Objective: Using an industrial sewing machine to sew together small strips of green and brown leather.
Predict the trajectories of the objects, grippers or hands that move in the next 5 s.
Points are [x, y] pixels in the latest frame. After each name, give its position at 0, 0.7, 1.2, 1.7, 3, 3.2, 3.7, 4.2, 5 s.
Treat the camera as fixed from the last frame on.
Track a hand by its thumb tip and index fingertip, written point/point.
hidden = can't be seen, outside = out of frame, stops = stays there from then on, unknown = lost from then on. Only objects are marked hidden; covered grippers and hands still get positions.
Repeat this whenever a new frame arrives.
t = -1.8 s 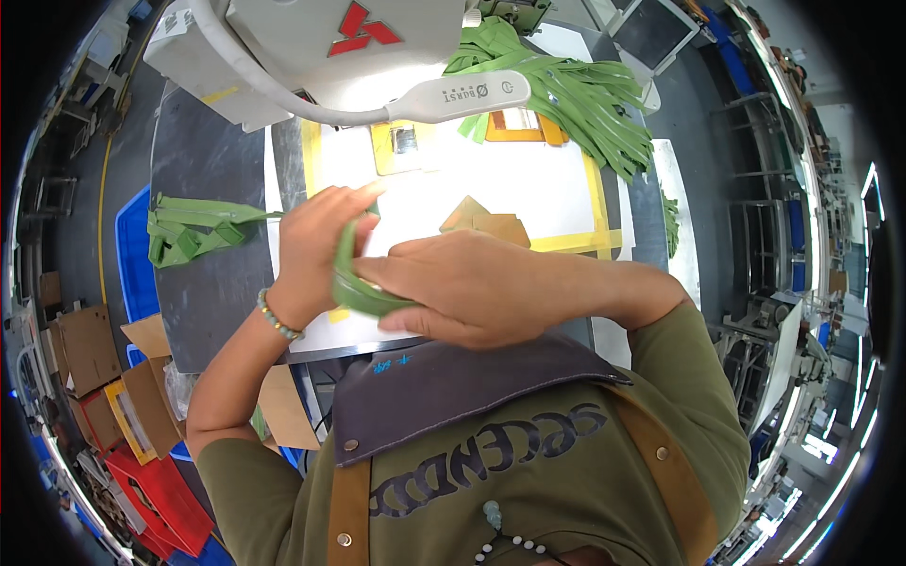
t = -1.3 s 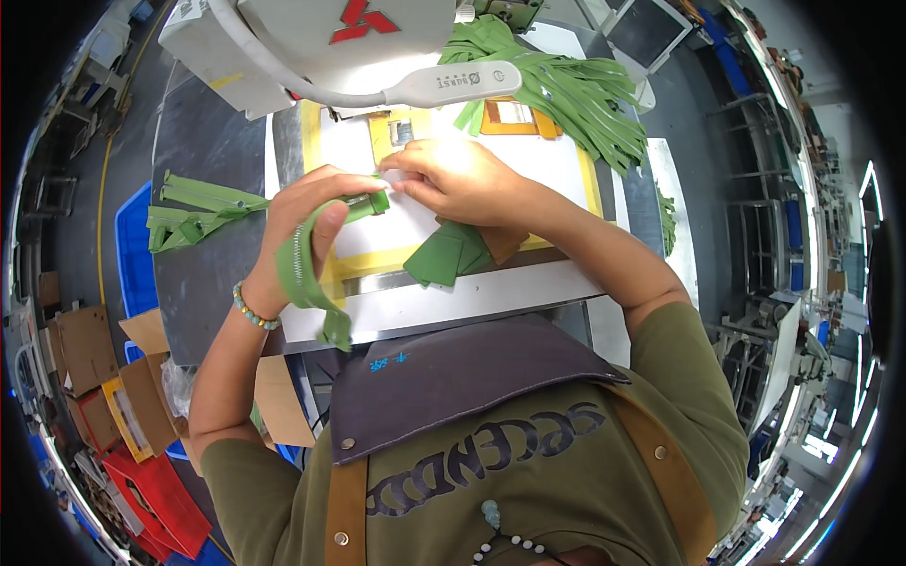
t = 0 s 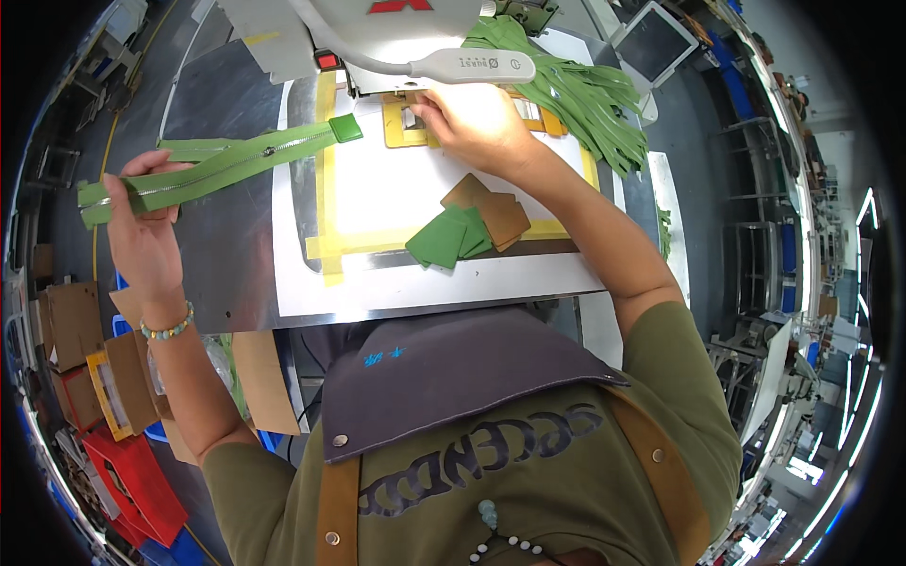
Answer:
green zipper strip: [221, 167] [234, 141] stops
brown and green leather tab: hidden hidden hidden hidden hidden hidden hidden [476, 184] [450, 188]
left hand: [107, 186]/[157, 155] [260, 314]/[278, 294] [466, 314]/[461, 294] [454, 313]/[478, 300] [568, 532]/[613, 507] [565, 546]/[619, 527] [542, 506]/[609, 502] [420, 225]/[430, 180] [415, 201]/[437, 183]
right hand: [415, 114]/[420, 104] [531, 335]/[507, 326] [505, 319]/[503, 312] [518, 331]/[516, 317] [531, 310]/[517, 298] [532, 306]/[528, 299] [533, 308]/[530, 306] [518, 210]/[515, 180] [447, 168]/[443, 169]

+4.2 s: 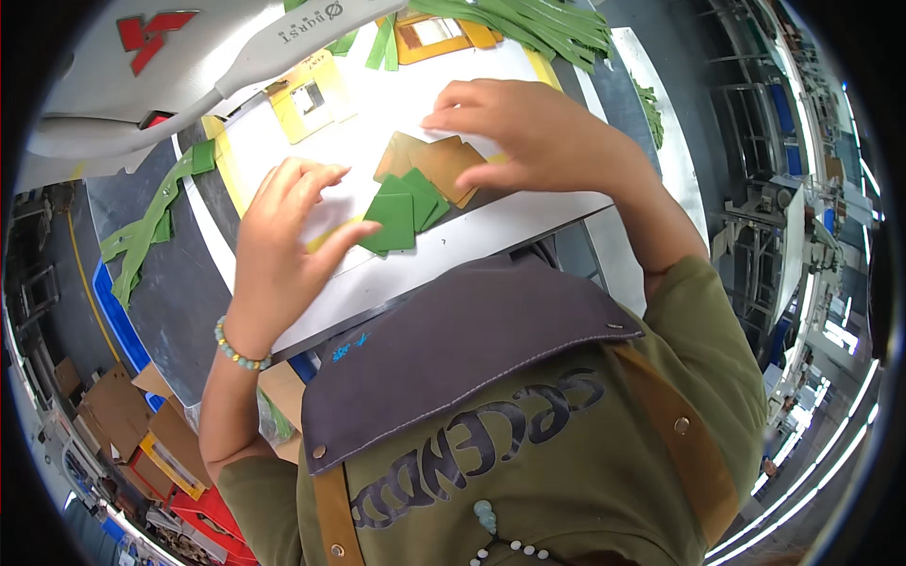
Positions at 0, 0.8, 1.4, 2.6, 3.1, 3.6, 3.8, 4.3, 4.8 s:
green zipper strip: hidden hidden hidden hidden hidden hidden [380, 7] [386, 17] [383, 60]
brown and green leather tab: [406, 153] [376, 173] [312, 126] [313, 118] [310, 126] [304, 112] [298, 107] [296, 105] [305, 107]
left hand: [360, 228]/[348, 176] [339, 211]/[352, 184] [280, 148]/[291, 125] [285, 147]/[296, 121] [288, 144]/[293, 126] [281, 145]/[289, 122] [273, 145]/[284, 120] [284, 140]/[288, 118] [316, 148]/[313, 109]
right hand: [468, 165]/[452, 130] [361, 153]/[362, 151] [345, 115]/[345, 89] [351, 116]/[316, 110] [346, 115]/[314, 114] [363, 71]/[343, 67] [380, 11]/outside [380, 18]/[375, 13] [366, 61]/[358, 53]

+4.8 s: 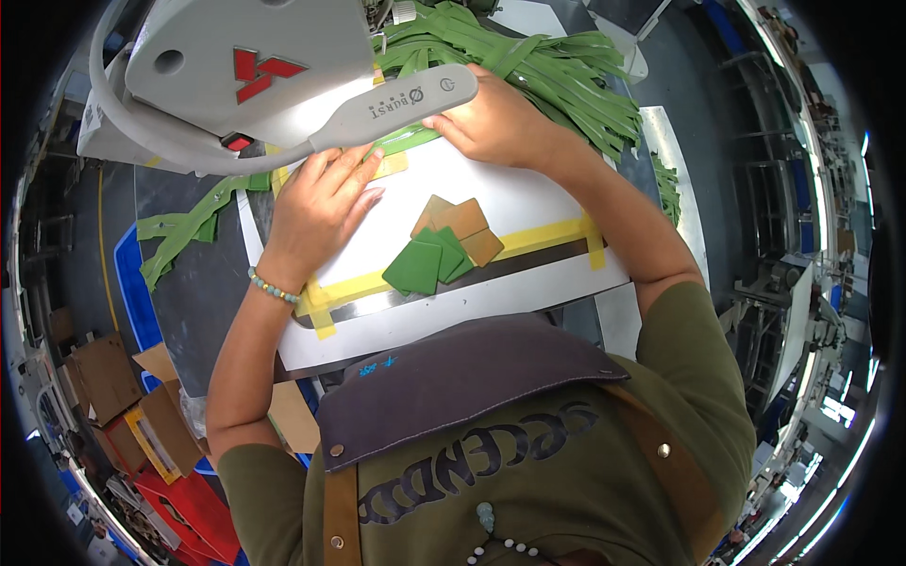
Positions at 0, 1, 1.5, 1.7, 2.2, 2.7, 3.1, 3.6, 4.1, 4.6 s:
green zipper strip: [442, 125] [469, 116] [455, 125] [460, 115] [420, 134] [414, 138] [436, 129] [448, 117] [470, 110] [480, 107]
left hand: [369, 194]/[373, 158] [350, 183]/[351, 169] [364, 188]/[365, 160] [365, 188]/[366, 160] [366, 188]/[368, 151] [367, 188]/[370, 153] [367, 189]/[368, 156] [366, 188]/[368, 157] [363, 190]/[367, 157] [348, 200]/[346, 158]
right hand: [428, 123]/[420, 112] [462, 99]/[456, 86] [468, 115]/[465, 104] [525, 70]/[513, 56] [414, 122]/[407, 98] [402, 119]/[396, 99] [427, 70]/[399, 62] [423, 140]/[402, 135] [424, 144]/[397, 136] [423, 161]/[376, 159]

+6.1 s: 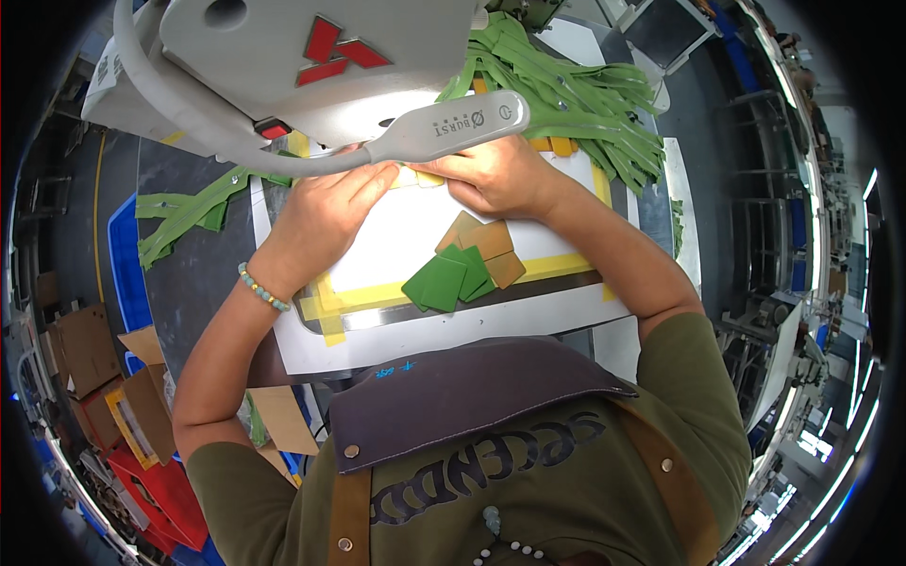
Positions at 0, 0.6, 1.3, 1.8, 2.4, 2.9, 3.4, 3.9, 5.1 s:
green zipper strip: [521, 130] [526, 124] [538, 121] [520, 111] [453, 74] [487, 190] [205, 265] [199, 211] [199, 211]
brown and green leather tab: [395, 164] [401, 161] [402, 154] hidden hidden [372, 177] [249, 214] [257, 172] [257, 172]
left hand: [372, 194]/[393, 168] [367, 192]/[401, 162] [367, 189]/[391, 164] [361, 184]/[367, 161] [338, 165]/[333, 141] [358, 199]/[362, 166] [183, 177]/[213, 151] [107, 234]/[91, 241] [335, 272]/[352, 253]
right hand: [451, 172]/[414, 161] [466, 167]/[436, 155] [467, 170]/[433, 159] [463, 158]/[453, 146] [447, 132]/[437, 118] [440, 224]/[455, 219] [443, 268]/[439, 244] [458, 287]/[440, 262] [449, 191]/[458, 185]

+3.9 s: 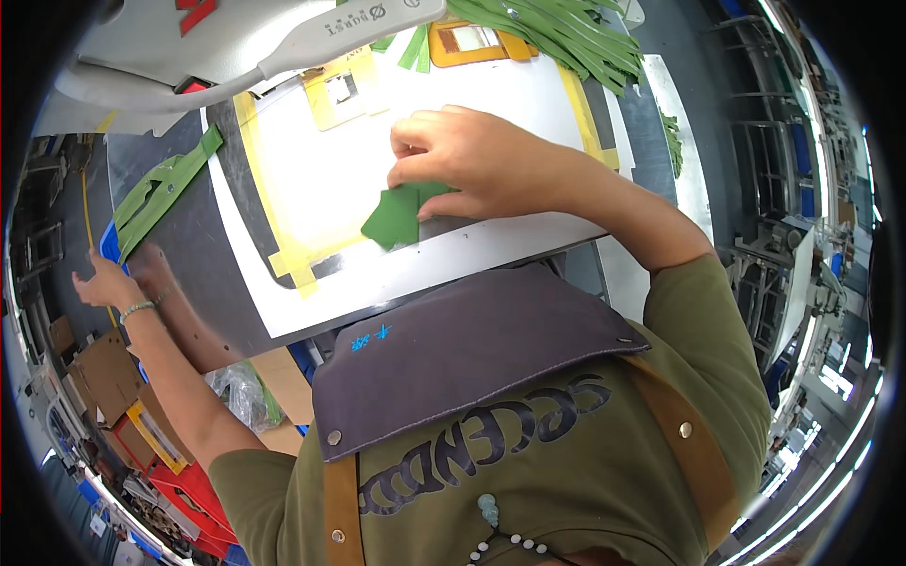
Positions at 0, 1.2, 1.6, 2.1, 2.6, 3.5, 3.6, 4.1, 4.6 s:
green zipper strip: [166, 194] [166, 194] [166, 194] [166, 194] [166, 194] [176, 266] [178, 271] [181, 266] [151, 245]
brown and green leather tab: [211, 140] [211, 140] [211, 140] [211, 140] [211, 140] [233, 184] [232, 184] [234, 178] [197, 145]
brown and green leather tab: hidden [314, 176] [298, 126] [340, 88] [356, 81] [325, 81] stops
left hand: [93, 251]/[79, 263] [292, 215]/[303, 189] [292, 172]/[312, 140] [316, 128]/[335, 101] [334, 108]/[337, 101] [238, 178]/[252, 177] [236, 175]/[252, 175] [238, 174]/[247, 175] [198, 162]/[188, 139]
right hand: [430, 209]/[405, 185] [407, 113]/[415, 105] [391, 104]/[367, 92] [395, 91]/[381, 83] [375, 112]/[361, 94] [302, 165]/[272, 151] [283, 161]/[262, 148] [275, 155]/[291, 149] [340, 178]/[327, 167]

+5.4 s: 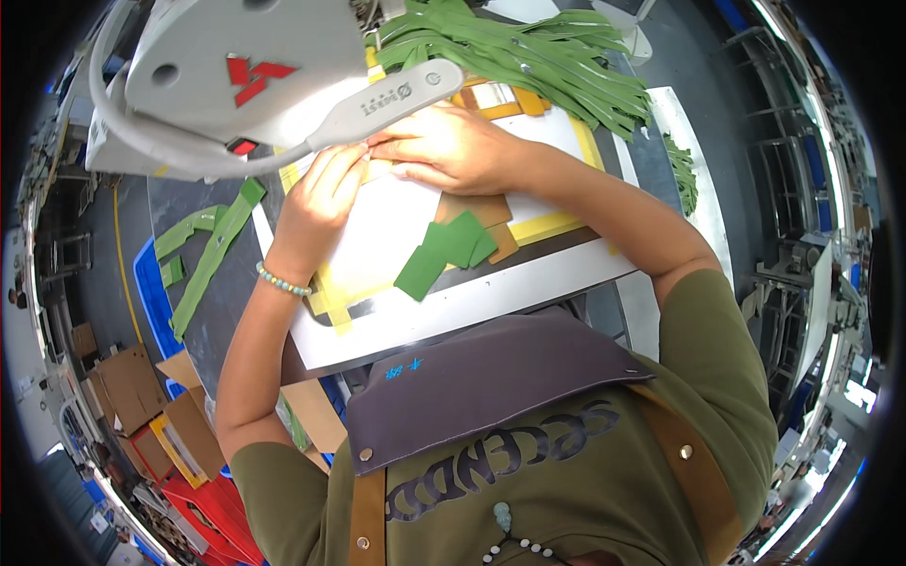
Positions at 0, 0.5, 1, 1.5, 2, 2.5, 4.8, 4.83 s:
green zipper strip: hidden hidden hidden [455, 81] outside [679, 60] [518, 92] [518, 92]
left hand: [351, 184]/[363, 159] [357, 172]/[365, 160] [368, 169]/[369, 158] [369, 188]/[366, 164] [351, 189]/[354, 174] [349, 186]/[353, 172] [374, 191]/[374, 157] [375, 190]/[374, 156]
right hand: [401, 174]/[378, 155] [390, 175]/[375, 159] [459, 90]/[436, 74] [453, 98]/[448, 91] outside outside [435, 146]/[411, 140] [433, 146]/[408, 140]

